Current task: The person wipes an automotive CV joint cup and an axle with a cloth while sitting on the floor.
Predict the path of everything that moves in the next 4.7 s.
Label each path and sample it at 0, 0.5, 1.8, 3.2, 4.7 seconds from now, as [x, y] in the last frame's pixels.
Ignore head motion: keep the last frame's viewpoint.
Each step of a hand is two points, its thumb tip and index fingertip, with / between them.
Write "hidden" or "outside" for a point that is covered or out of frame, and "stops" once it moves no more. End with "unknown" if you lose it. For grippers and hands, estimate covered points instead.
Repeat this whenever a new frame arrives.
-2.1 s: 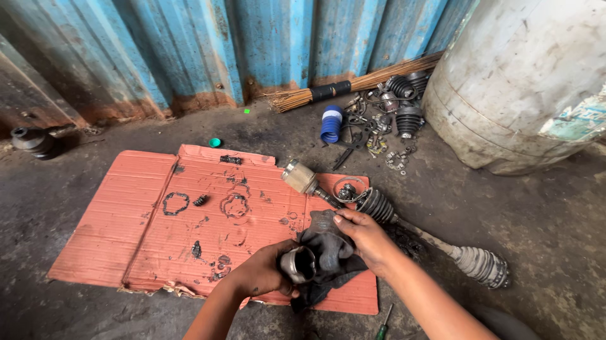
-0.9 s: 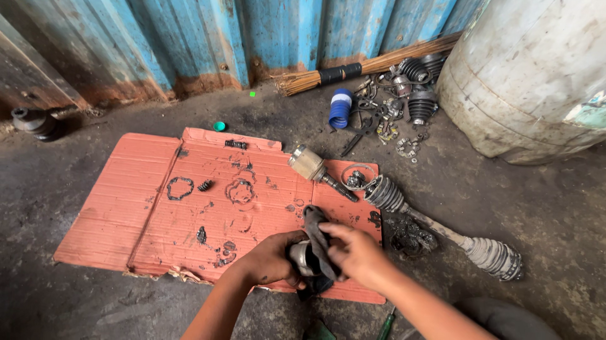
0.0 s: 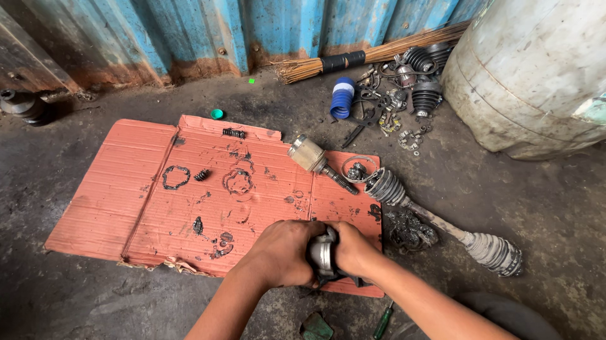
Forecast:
metal CV joint cup: [322, 255] [332, 253] [340, 258] [280, 223] [302, 244]
dark grey cloth: [333, 271] [349, 272] [346, 264] [365, 193] [328, 228]
left hand: [311, 277]/[322, 240] [321, 279]/[320, 244] [330, 288]/[323, 252] [281, 248]/[294, 218] [305, 257]/[314, 233]
right hand: [319, 248]/[308, 237] [328, 219]/[322, 224] [343, 254]/[342, 231] [378, 213]/[366, 197] [330, 272]/[311, 253]

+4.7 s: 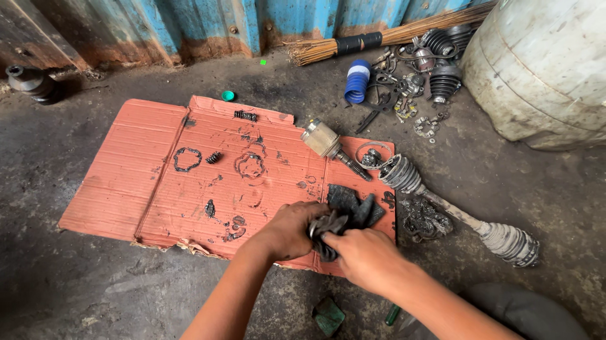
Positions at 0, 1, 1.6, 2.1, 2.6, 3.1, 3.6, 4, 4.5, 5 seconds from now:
metal CV joint cup: [318, 229] [334, 241] [334, 256] [336, 251] [330, 247] [336, 243] [332, 245] [339, 231] [335, 226] [321, 219]
dark grey cloth: [345, 214] [351, 211] [351, 217] [354, 216] [356, 215] [356, 212] [358, 214] [359, 206] stops
left hand: [321, 243]/[330, 219] [324, 270]/[339, 221] [326, 282]/[326, 237] [330, 280]/[322, 236] [318, 267]/[320, 224] [316, 257]/[330, 224] [320, 273]/[323, 226] [326, 251]/[333, 218] [322, 245]/[330, 208] [312, 246]/[323, 206]
right hand: [347, 259]/[327, 239] [337, 274]/[333, 268] [344, 281]/[339, 281] [340, 274]/[331, 274] [336, 274]/[341, 274] [338, 267]/[345, 268] [335, 282]/[322, 271] [334, 261]/[340, 266] [338, 256]/[331, 255] [366, 225]/[351, 218]

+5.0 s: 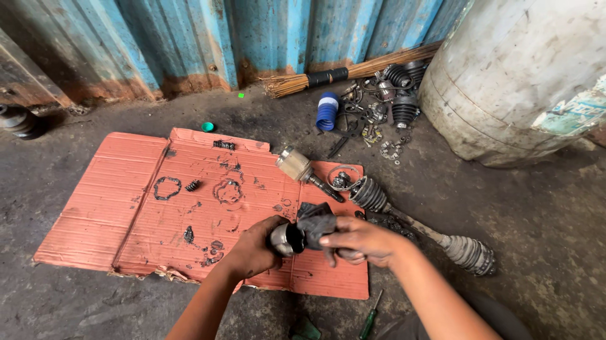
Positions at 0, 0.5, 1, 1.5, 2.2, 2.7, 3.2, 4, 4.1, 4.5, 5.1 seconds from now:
metal CV joint cup: [287, 239] [277, 238] [269, 246] [274, 258] [265, 248] [259, 242] [270, 241] [278, 246] [280, 247] [281, 250] [281, 254]
dark grey cloth: [317, 225] [338, 232] [350, 219] [337, 226] [325, 235] [282, 259] [290, 262] [295, 264] [297, 265] [300, 271] [297, 267]
left hand: [278, 265]/[289, 227] [265, 269]/[287, 230] [252, 272]/[280, 238] [257, 284]/[284, 247] [246, 273]/[276, 238] [243, 270]/[275, 235] [259, 270]/[286, 239] [267, 268]/[290, 235] [265, 270]/[289, 238] stops
right hand: [324, 242]/[313, 236] [365, 236]/[364, 242] [377, 217]/[365, 203] [358, 215]/[347, 197] [330, 220]/[323, 221] [294, 276]/[282, 257] [301, 272]/[293, 263] [310, 265]/[314, 238] [309, 265]/[306, 246] [308, 269]/[303, 248] [307, 280]/[296, 240]

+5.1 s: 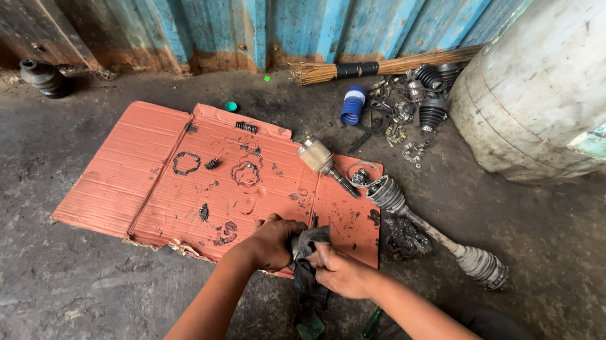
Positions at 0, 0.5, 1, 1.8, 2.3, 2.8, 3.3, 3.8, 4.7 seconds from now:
metal CV joint cup: [296, 246] [293, 249] [292, 243] [278, 237] [275, 232] [277, 232] [277, 228] [277, 224] [271, 226]
dark grey cloth: [309, 260] [305, 261] [349, 234] [345, 241] [343, 242] [348, 235] stops
green-handled screwdriver: [374, 320] [374, 320] [374, 320] [374, 320] [374, 320] [374, 320] [383, 335] [404, 317] [306, 217]
left hand: [279, 259]/[306, 235] [271, 268]/[304, 235] [270, 264]/[300, 233] [255, 256]/[290, 229] [258, 254]/[287, 227] [263, 255]/[291, 223] [261, 254]/[289, 227] [261, 251]/[288, 223] [260, 253]/[283, 225]
right hand: [319, 274]/[310, 233] [313, 278]/[311, 261] [371, 228]/[361, 200] [359, 219]/[358, 210] [354, 234]/[361, 223] [374, 330]/[397, 310] [372, 321]/[393, 310] [389, 298]/[392, 287] [305, 220]/[299, 210]

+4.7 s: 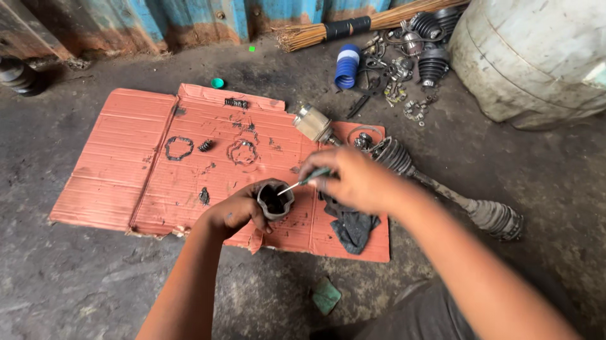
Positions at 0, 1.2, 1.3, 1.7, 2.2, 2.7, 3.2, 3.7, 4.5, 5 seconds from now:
green-handled screwdriver: [307, 178] [288, 181] [288, 182] [293, 179] [282, 176] [290, 176] [307, 173] [306, 175] [298, 174] [299, 169]
right hand: [308, 187]/[300, 178] [300, 201]/[291, 187] [298, 201]/[291, 187] [299, 197]/[296, 191] [295, 199]/[289, 186] [294, 195]/[290, 189] [315, 204]/[294, 183] [298, 207]/[289, 196] [311, 210]/[292, 192] [294, 212]/[289, 198]

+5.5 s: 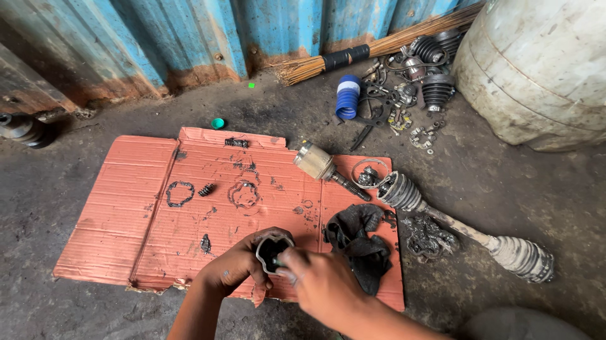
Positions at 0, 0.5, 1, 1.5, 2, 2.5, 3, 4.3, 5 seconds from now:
metal CV joint cup: [275, 254] [274, 258] [272, 258] [272, 256] [276, 254] [278, 256] [277, 249] [276, 247] [294, 264]
green-handled screwdriver: [279, 262] [286, 259] [283, 262] [279, 260] [279, 263] [279, 265] hidden [272, 258] [299, 254]
left hand: [263, 287]/[285, 249] [262, 285]/[287, 245] [258, 287]/[286, 247] [260, 286]/[287, 244] [264, 283]/[286, 245] [261, 286]/[288, 241] [264, 280]/[289, 243] [264, 281]/[286, 246] [272, 290]/[302, 254]
right hand: [296, 272]/[287, 260] [308, 266]/[290, 251] [296, 284]/[283, 261] [287, 268]/[287, 261] [285, 282]/[276, 264] [286, 302]/[276, 271] [291, 282]/[278, 256] [283, 286]/[264, 269] [312, 254]/[301, 251]

